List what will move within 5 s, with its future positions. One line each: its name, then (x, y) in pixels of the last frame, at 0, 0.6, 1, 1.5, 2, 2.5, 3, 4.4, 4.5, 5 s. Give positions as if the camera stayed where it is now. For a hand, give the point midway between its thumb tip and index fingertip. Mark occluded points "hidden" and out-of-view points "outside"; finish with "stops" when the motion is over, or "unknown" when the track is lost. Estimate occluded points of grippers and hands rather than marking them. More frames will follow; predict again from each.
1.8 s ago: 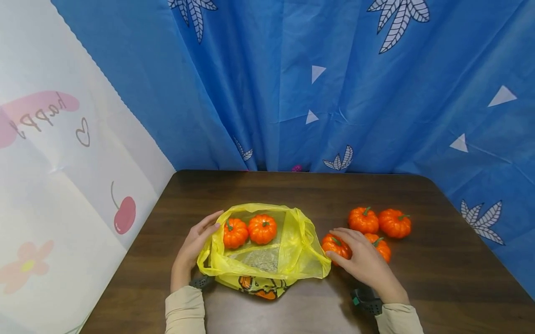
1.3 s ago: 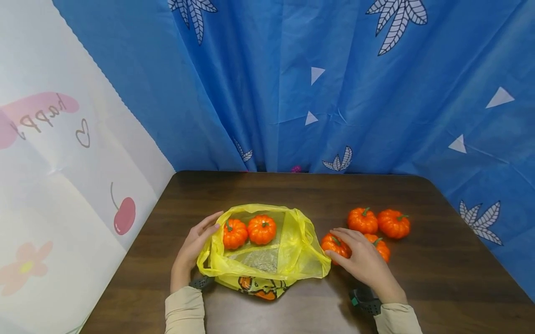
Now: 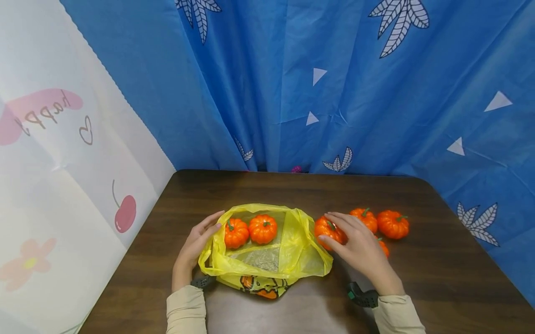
small orange pumpkin: (330, 232) (311, 230) (293, 236) (286, 242) (288, 237) (288, 226) (288, 225) (299, 231) stops
left hand: (220, 220) (221, 221) (221, 221) (221, 221) (221, 220) (221, 221) (221, 221) (223, 226) (222, 229) (227, 233)
right hand: (323, 229) (304, 228) (285, 234) (278, 239) (280, 233) (281, 224) (281, 221) (301, 238) (301, 239) (316, 238)

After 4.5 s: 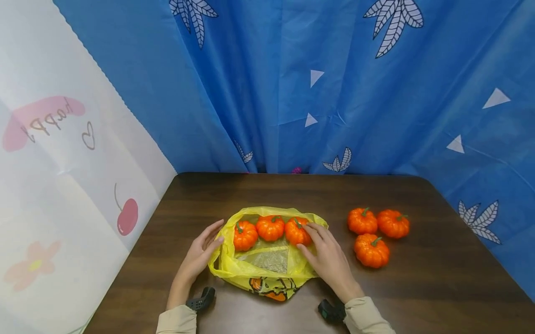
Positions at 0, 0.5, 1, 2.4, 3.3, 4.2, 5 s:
small orange pumpkin: (371, 250) (371, 250) (371, 250) (368, 250) (366, 249) (357, 242) (340, 232)
right hand: (300, 239) (315, 238) (335, 233) (361, 237) (356, 240) (348, 233) (331, 225)

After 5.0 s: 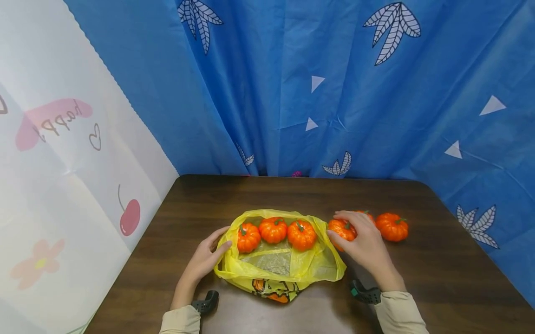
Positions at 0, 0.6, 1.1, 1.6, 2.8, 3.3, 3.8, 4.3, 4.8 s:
small orange pumpkin: (341, 234) (313, 235) (293, 239) (276, 245) (256, 260) (251, 264) (251, 264) stops
right hand: (332, 227) (303, 231) (281, 238) (262, 247) (241, 261) (235, 266) (236, 266) (245, 257) (259, 244)

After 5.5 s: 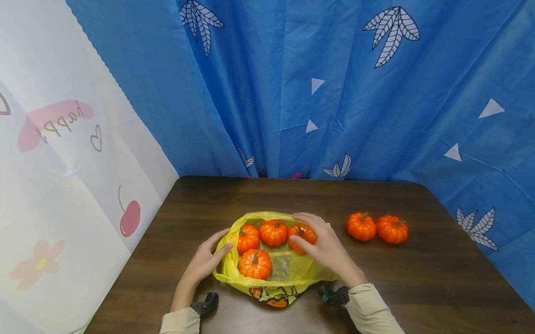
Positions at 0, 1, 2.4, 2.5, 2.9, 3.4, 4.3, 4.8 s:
right hand: (292, 230) (329, 217) (359, 217) (359, 218) (360, 221) (360, 222) (359, 220) (356, 215)

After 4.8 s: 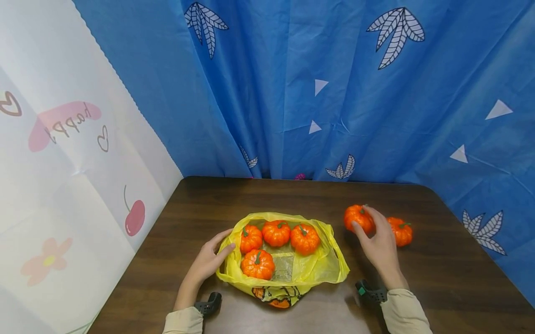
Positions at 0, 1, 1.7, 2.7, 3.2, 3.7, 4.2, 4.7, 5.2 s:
small orange pumpkin: (359, 220) (338, 218) (313, 233) (295, 251) (288, 260) (285, 263) stops
right hand: (360, 217) (338, 217) (312, 233) (291, 252) (283, 260) (281, 266) (279, 267) (281, 265) (290, 252)

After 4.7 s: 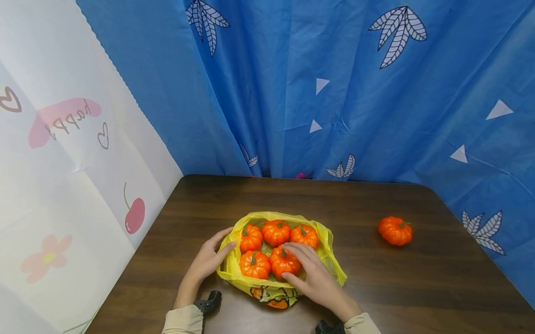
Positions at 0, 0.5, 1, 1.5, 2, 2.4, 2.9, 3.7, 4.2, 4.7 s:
right hand: (281, 264) (290, 251) (307, 237) (327, 227) (349, 222) (364, 222) (379, 222) (400, 224) (404, 228) (402, 229)

